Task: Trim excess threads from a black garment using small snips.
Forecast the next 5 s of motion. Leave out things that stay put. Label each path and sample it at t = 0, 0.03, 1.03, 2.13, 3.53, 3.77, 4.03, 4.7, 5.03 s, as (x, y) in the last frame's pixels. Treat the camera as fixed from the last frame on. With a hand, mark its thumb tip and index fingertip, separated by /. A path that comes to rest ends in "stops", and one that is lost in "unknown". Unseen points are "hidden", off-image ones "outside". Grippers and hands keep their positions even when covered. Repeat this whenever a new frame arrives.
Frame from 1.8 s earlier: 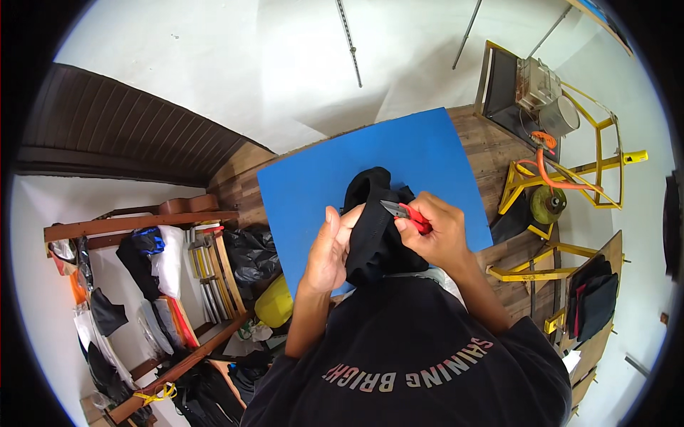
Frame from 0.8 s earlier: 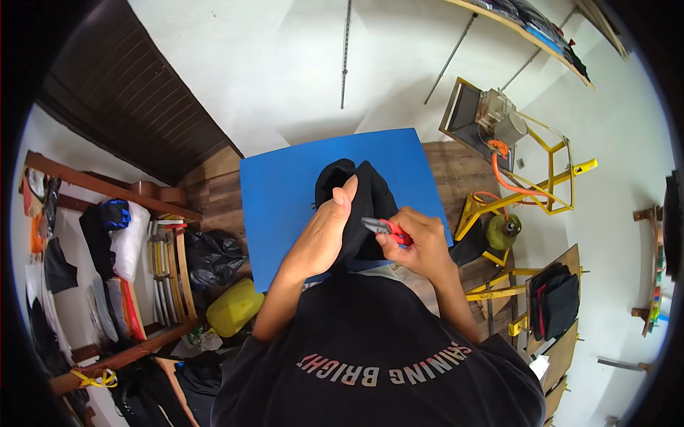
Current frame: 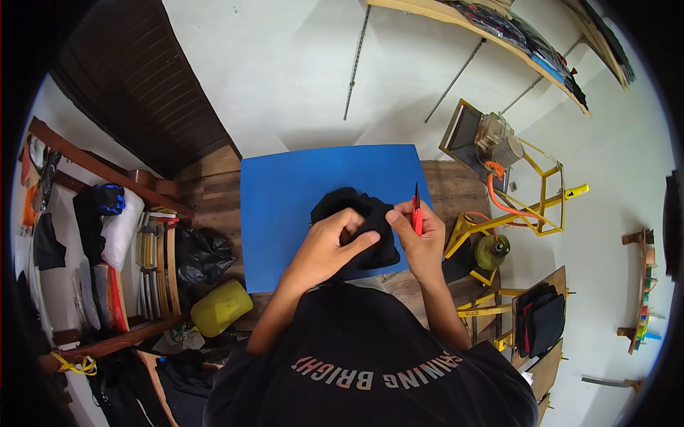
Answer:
black garment: (363, 222) (366, 223) (346, 218) (367, 220) (375, 242) (373, 237) (378, 223) (366, 210) (355, 199)
red thread snips: (417, 212) (417, 212) (375, 218) (406, 211) (412, 241) (430, 224) (447, 213) (437, 159) (421, 115)
left hand: (368, 235)/(365, 214) (366, 240)/(362, 218) (325, 200)/(359, 198) (367, 227)/(364, 223) (390, 187)/(402, 203) (442, 190)/(425, 201) (458, 184)/(438, 187) (418, 150)/(401, 158) (340, 164)/(345, 164)
right hand: (391, 214)/(394, 215) (392, 212)/(394, 214) (363, 223)/(377, 221) (385, 210)/(391, 217) (401, 246)/(419, 245) (415, 228)/(430, 228) (431, 212)/(441, 204) (413, 155)/(419, 160) (382, 120)/(393, 120)

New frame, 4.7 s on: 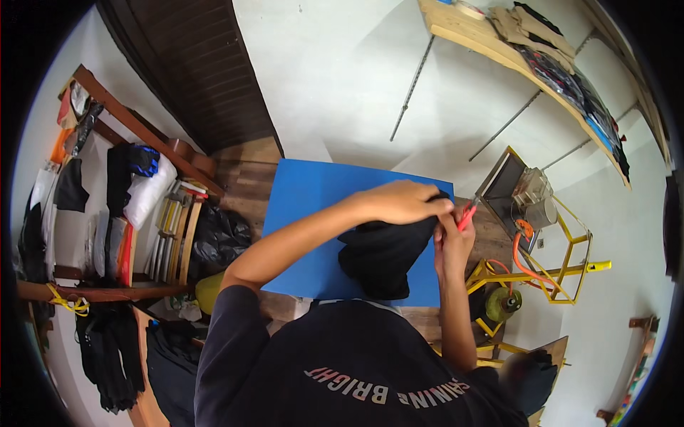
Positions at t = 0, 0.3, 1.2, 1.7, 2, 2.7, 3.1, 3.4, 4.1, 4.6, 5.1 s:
black garment: (385, 251) (374, 245) (383, 302) (382, 283) (368, 240) (366, 252) (361, 276) (355, 281) (353, 271) (404, 314) (409, 327)
red thread snips: (467, 217) (460, 177) (438, 280) (413, 270) (415, 233) (415, 239) (436, 247) (434, 240) (431, 253) (445, 297) (433, 320)
left hand: (450, 205)/(433, 207) (367, 208)/(373, 207) (412, 284)/(434, 273) (397, 267)/(420, 246) (374, 204)/(387, 185) (409, 169)/(394, 213) (421, 198)/(393, 237) (405, 240)/(393, 242) (397, 228)/(396, 221) (416, 299)/(435, 282) (431, 291)/(424, 282)
right hand: (444, 207)/(450, 214) (420, 173)/(430, 175) (424, 278)/(438, 285) (402, 275)/(418, 276) (400, 235)/(415, 243) (406, 240)/(421, 252) (417, 244)/(422, 250) (419, 237)/(422, 255) (420, 254)/(426, 261) (438, 300)/(445, 300) (424, 323)/(437, 324)

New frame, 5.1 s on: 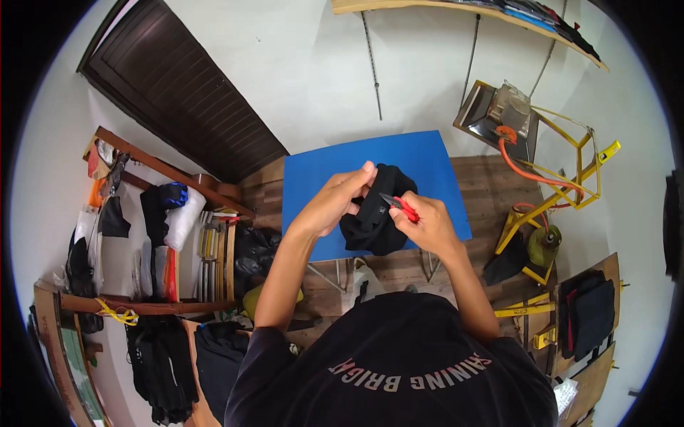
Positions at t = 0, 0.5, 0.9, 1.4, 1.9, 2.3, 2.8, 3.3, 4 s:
black garment: (377, 216) (383, 202) (384, 200) (359, 193) (384, 216) (398, 221) (391, 219) (388, 214) (392, 237)
red thread snips: (402, 207) (420, 190) (413, 164) (410, 169) (410, 218) (422, 240) (425, 189) (424, 166) (434, 225)
left hand: (367, 163)/(382, 177) (375, 154)/(390, 180) (386, 178)/(386, 173) (354, 175)/(365, 155) (378, 217)/(382, 185) (387, 210)/(388, 192) (400, 208)/(400, 174) (385, 214)/(389, 206) (379, 202)/(407, 211)
right hand: (393, 211)/(409, 211) (408, 195)/(419, 196) (397, 170)/(403, 176) (395, 174)/(416, 184) (398, 227)/(417, 220) (413, 252)/(429, 244) (406, 191)/(414, 196) (405, 167)/(410, 170) (421, 228)/(437, 230)

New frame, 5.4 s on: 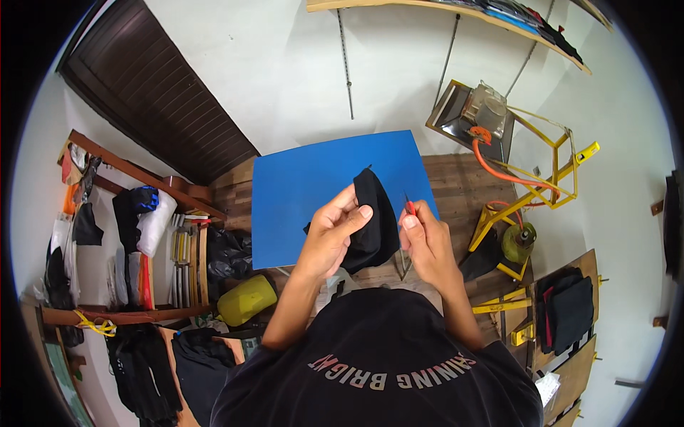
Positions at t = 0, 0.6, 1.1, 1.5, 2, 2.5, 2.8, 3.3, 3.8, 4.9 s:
black garment: (372, 226) (375, 229) (367, 230) (369, 230) (372, 229) (373, 224) (373, 222) (373, 223) (367, 224) (353, 225)
red thread snips: (409, 207) (399, 244) (398, 246) (397, 246) (399, 244) (400, 241) (401, 241) (398, 243) (392, 246) (388, 263)
left hand: (373, 213)/(380, 185) (382, 234)/(372, 201) (386, 245)/(381, 217) (389, 247)/(380, 214) (391, 243)/(381, 206) (390, 241)/(385, 211) (393, 241)/(387, 212) (390, 240)/(388, 213) (382, 242)/(377, 212) (375, 245)/(366, 212)
right hand: (405, 217)/(405, 223) (400, 252)/(398, 260) (393, 256)/(398, 257) (392, 254)/(398, 262) (396, 251)/(402, 266) (396, 248)/(399, 261) (398, 248)/(400, 266) (399, 249)/(398, 269) (385, 256)/(392, 267) (391, 249)/(382, 275)

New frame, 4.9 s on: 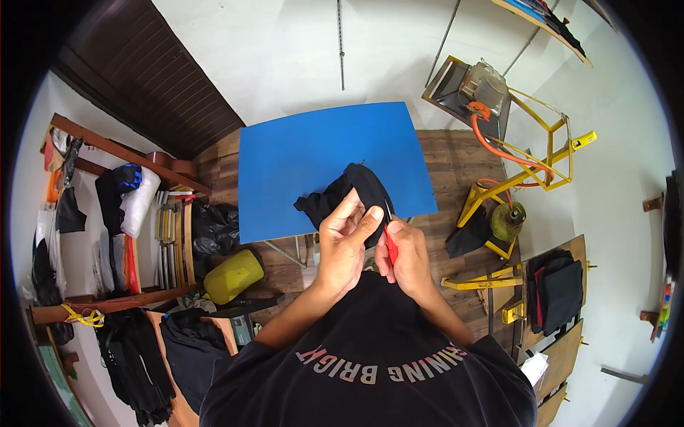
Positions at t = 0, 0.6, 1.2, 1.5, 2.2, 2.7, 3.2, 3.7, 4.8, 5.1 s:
black garment: (353, 192) (348, 186) (352, 182) (360, 178) (367, 176) (380, 188) (363, 194) (371, 203) (333, 201) (208, 145)
red thread snips: (390, 235) (393, 229) (403, 223) (413, 216) (422, 212) (440, 201) (410, 206) (426, 190) stops
left hand: (377, 215)/(367, 179) (378, 206)/(370, 172) (393, 198)/(382, 165) (403, 193)/(396, 164) (414, 189)/(409, 187) (380, 181)/(381, 150) (356, 207)/(357, 166) (364, 223)/(363, 215) (328, 123)/(335, 149) (276, 217)/(246, 118)
right hand: (394, 219)/(383, 247) (401, 210)/(384, 242) (410, 200)/(394, 228) (417, 196)/(408, 226) (430, 194)/(413, 222) (452, 185)/(420, 197) (381, 206)/(385, 193) (398, 189)/(398, 186) (396, 199)/(413, 178) (395, 190)/(398, 186)

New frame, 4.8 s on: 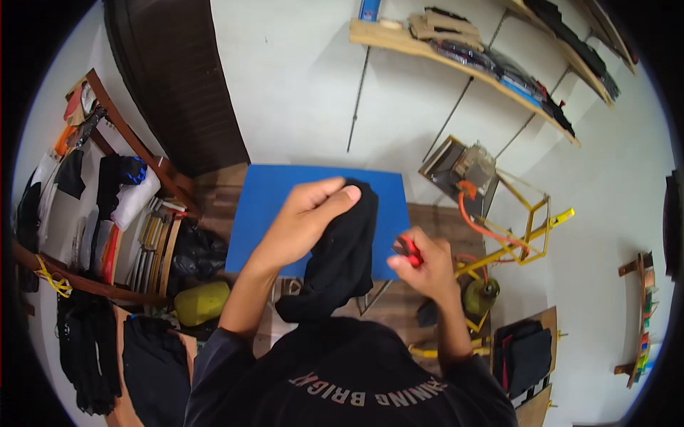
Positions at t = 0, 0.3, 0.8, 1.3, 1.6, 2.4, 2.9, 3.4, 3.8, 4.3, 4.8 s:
black garment: (342, 251) (278, 185) (309, 235) (271, 205) (287, 198) (283, 190) (285, 185) (289, 194) (286, 199) (292, 201) (285, 205)
red thread snips: (409, 251) (407, 256) (340, 246) (347, 165) (350, 158) (304, 207) (312, 195) (318, 204) stops
left hand: (351, 192)/(351, 212) (317, 248)/(310, 176) (297, 212)/(316, 221) (233, 200)/(258, 183) (251, 207)/(288, 187) (258, 206)/(294, 183) (278, 190)/(297, 179) (274, 202)/(294, 188) (267, 211)/(293, 192) (255, 217)/(287, 189) (246, 221)/(282, 193)
right hand: (386, 259)/(402, 245) (385, 253)/(387, 251) (319, 255)/(324, 244) (321, 180)/(332, 165) (334, 164)/(341, 153) (294, 214)/(308, 198) (301, 199)/(314, 187) (308, 206)/(322, 198) (306, 204)/(321, 195) stops

